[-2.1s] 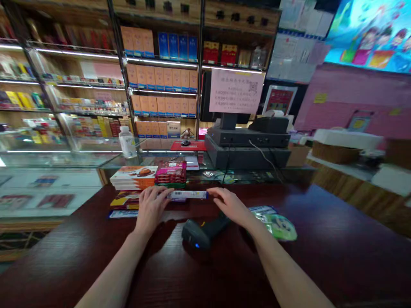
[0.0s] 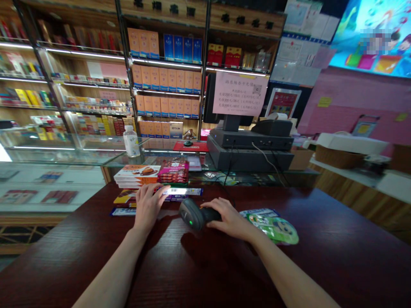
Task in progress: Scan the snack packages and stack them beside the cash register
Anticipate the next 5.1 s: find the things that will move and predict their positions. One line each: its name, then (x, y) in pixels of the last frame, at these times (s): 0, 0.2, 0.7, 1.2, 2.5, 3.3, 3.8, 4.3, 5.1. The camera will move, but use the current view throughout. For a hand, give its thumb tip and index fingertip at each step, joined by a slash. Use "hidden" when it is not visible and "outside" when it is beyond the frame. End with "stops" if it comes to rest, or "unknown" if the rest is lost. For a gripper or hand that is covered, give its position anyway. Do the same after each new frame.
black handheld barcode scanner: (199, 216) (200, 221) (207, 235) (209, 232) stops
blue and white snack stick: (179, 191) (178, 191) (180, 190) (182, 191) (182, 193) (148, 204) (130, 221) stops
left hand: (165, 195)/(168, 186) (165, 195)/(168, 186) (165, 194)/(168, 186) (167, 195)/(170, 186) (172, 195)/(170, 183) (132, 205)/(136, 197) (114, 223)/(120, 214) (111, 225)/(116, 216) (110, 222)/(120, 211)
right hand: (207, 224)/(201, 210) (208, 229)/(201, 212) (219, 240)/(205, 223) (220, 215)/(207, 204) (202, 195)/(201, 192) (169, 208)/(167, 202) (152, 223)/(151, 219) (148, 225)/(147, 220) (151, 219)/(147, 219)

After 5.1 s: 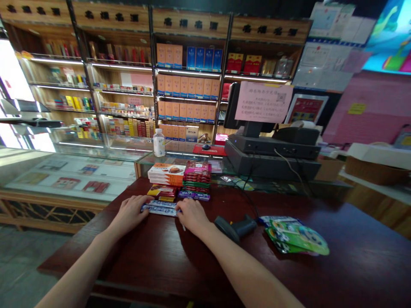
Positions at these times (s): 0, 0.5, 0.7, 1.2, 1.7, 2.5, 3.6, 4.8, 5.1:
blue and white snack stick: (276, 218) (276, 218) (276, 218) (276, 218) (276, 218) (271, 220) (253, 197) (211, 200) (208, 201)
left hand: (147, 209)/(153, 202) (165, 201)/(172, 195) (177, 198)/(181, 193) (211, 195)/(215, 192) (235, 198)/(239, 197) (265, 223)/(264, 218) (250, 188)/(250, 190) (210, 203)/(212, 190) (208, 203)/(211, 193)
right hand: (180, 212)/(176, 212) (195, 203)/(189, 204) (208, 199)/(202, 201) (240, 199)/(234, 200) (264, 202)/(256, 202) (284, 210)/(275, 211) (273, 200)/(267, 199) (233, 200)/(228, 197) (229, 201)/(224, 198)

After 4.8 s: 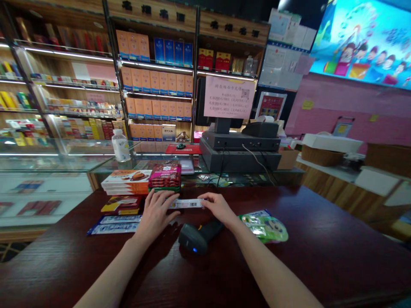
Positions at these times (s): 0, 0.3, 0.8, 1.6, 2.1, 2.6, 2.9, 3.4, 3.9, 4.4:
black handheld barcode scanner: (200, 236) (200, 236) (200, 236) (200, 236) (196, 228) (191, 214) (191, 215) (197, 229) (204, 230) (203, 229)
blue and white snack stick: (183, 204) (180, 205) (179, 205) (165, 201) (164, 201) (158, 198) (158, 198) (159, 197) (163, 198) (171, 202)
left hand: (177, 210)/(178, 195) (175, 210)/(179, 199) (174, 209)/(177, 200) (162, 204)/(164, 195) (161, 204)/(163, 195) (155, 201)/(158, 193) (154, 201)/(157, 192) (157, 201)/(159, 193) (159, 202)/(162, 193) (167, 205)/(170, 196)
right hand: (202, 202)/(197, 199) (198, 204)/(193, 201) (198, 205)/(195, 199) (220, 239)/(202, 219) (204, 235)/(196, 218) (197, 223)/(193, 208) (197, 225)/(193, 210) (207, 235)/(198, 215) (221, 235)/(203, 220) (203, 206)/(196, 203)

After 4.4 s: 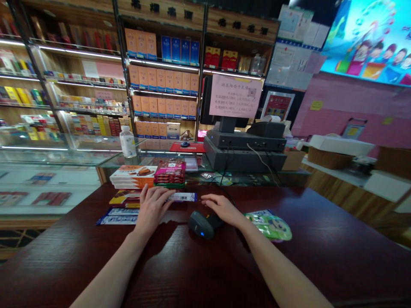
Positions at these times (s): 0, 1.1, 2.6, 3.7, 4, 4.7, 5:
blue and white snack stick: (176, 197) (181, 199) (131, 208) stops
left hand: (172, 199)/(175, 191) (181, 205)/(182, 193) (121, 210)/(125, 203) (118, 214)/(123, 211) (118, 214)/(122, 213) (130, 202)/(139, 197) (152, 197)/(159, 192)
right hand: (206, 202)/(200, 199) (200, 194)/(195, 191) (151, 211)/(148, 205) (153, 214)/(150, 212) (153, 215)/(150, 212) (166, 202)/(160, 200) (184, 198)/(179, 196)

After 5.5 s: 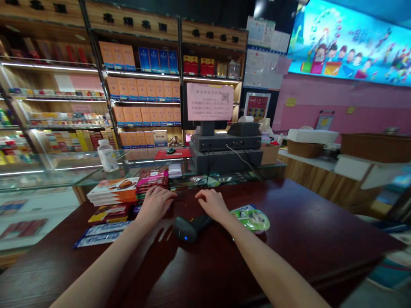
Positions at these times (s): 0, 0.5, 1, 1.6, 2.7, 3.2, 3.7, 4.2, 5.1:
blue and white snack stick: (238, 210) (238, 210) (238, 210) (236, 207) (213, 189) (194, 193) (180, 200) (170, 202) (169, 208)
left hand: (172, 199)/(176, 198) (204, 199)/(208, 201) (224, 213)/(223, 211) (225, 211)/(223, 208) (203, 189)/(198, 187) (180, 194)/(175, 193) (166, 201)/(164, 198) (160, 209)/(159, 203) (156, 214)/(161, 203)
right hand: (201, 199)/(196, 199) (227, 198)/(222, 197) (239, 202)/(234, 202) (245, 203)/(238, 202) (222, 191)/(218, 185) (208, 195)/(204, 184) (196, 201)/(192, 196) (189, 200)/(189, 206) (184, 199)/(185, 209)

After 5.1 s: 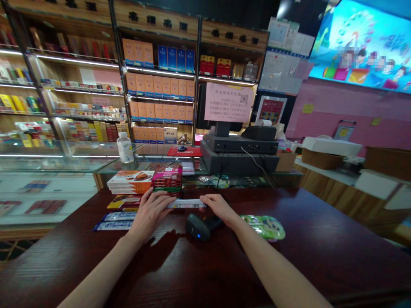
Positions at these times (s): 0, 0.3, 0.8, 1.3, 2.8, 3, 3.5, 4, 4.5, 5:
black handheld barcode scanner: (204, 227) (204, 227) (204, 227) (203, 227) (191, 210) (192, 210) (198, 224) stops
blue and white snack stick: (184, 204) (183, 203) (171, 201) (162, 198) (157, 199) (157, 199) (159, 200) (164, 200) (170, 202) (161, 204)
left hand: (171, 209)/(176, 198) (167, 207)/(171, 198) (156, 205)/(160, 197) (149, 205)/(151, 196) (143, 205)/(145, 197) (144, 205)/(146, 197) (145, 206)/(147, 197) (148, 206)/(151, 197) (153, 205)/(159, 198) (148, 208)/(153, 201)
right hand: (200, 197)/(198, 207) (198, 205)/(196, 199) (215, 213)/(204, 210) (216, 232)/(203, 219) (201, 216)/(190, 200) (203, 217)/(192, 200) (211, 230)/(196, 212) (208, 212)/(198, 200) (187, 195)/(185, 200) (180, 202)/(179, 197)

